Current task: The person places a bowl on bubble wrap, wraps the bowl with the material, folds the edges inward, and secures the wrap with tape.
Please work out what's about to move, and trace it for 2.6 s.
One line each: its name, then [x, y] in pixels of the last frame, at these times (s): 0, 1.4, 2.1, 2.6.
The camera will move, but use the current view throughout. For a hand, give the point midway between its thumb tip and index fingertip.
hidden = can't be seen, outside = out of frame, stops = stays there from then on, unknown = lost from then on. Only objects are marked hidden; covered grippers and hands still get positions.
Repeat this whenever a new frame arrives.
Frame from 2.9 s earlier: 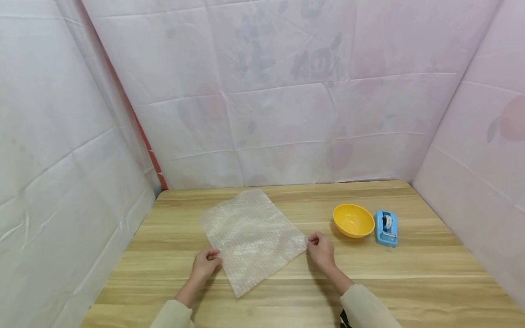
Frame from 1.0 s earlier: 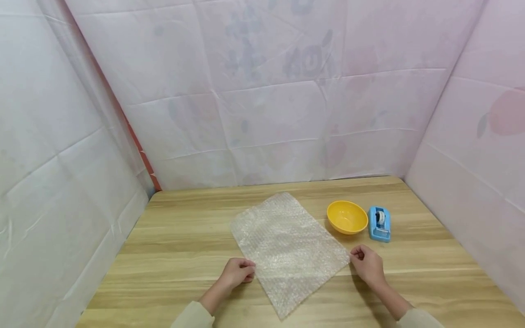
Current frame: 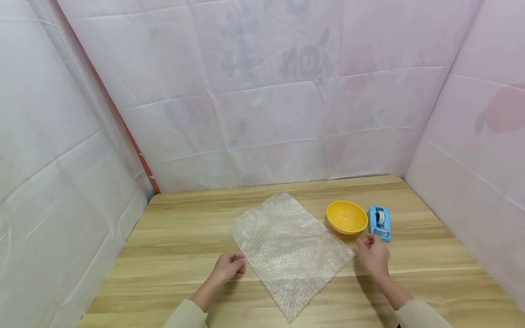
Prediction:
yellow bowl: [346, 218] [346, 217] [333, 213] [313, 214]
left hand: [252, 264] [236, 234] stops
right hand: [374, 242] [372, 229] [358, 224] [338, 223]

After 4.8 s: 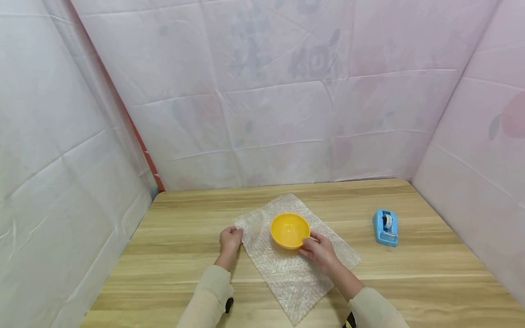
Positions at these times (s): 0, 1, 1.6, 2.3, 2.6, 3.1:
left hand: [247, 233] [249, 221] [254, 218] [267, 216] [280, 217] [293, 225]

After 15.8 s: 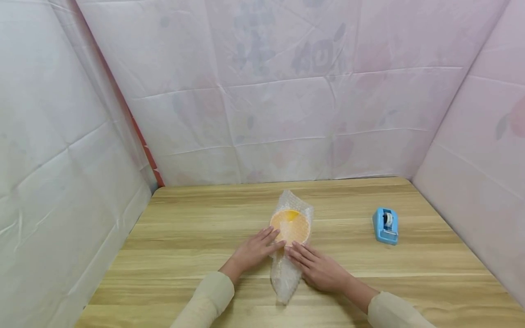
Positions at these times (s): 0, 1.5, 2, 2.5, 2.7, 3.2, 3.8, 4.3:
clear bubble wrap sheet: [289, 244] [289, 236] [289, 230] [290, 226] [290, 225] [291, 225] [291, 225] hidden
left hand: [285, 250] [286, 250] [287, 250] [286, 246] [287, 242] [286, 237] [287, 231] unknown
right hand: [302, 268] [305, 251] [308, 247] [306, 245] [307, 243] [310, 239] [310, 228] unknown

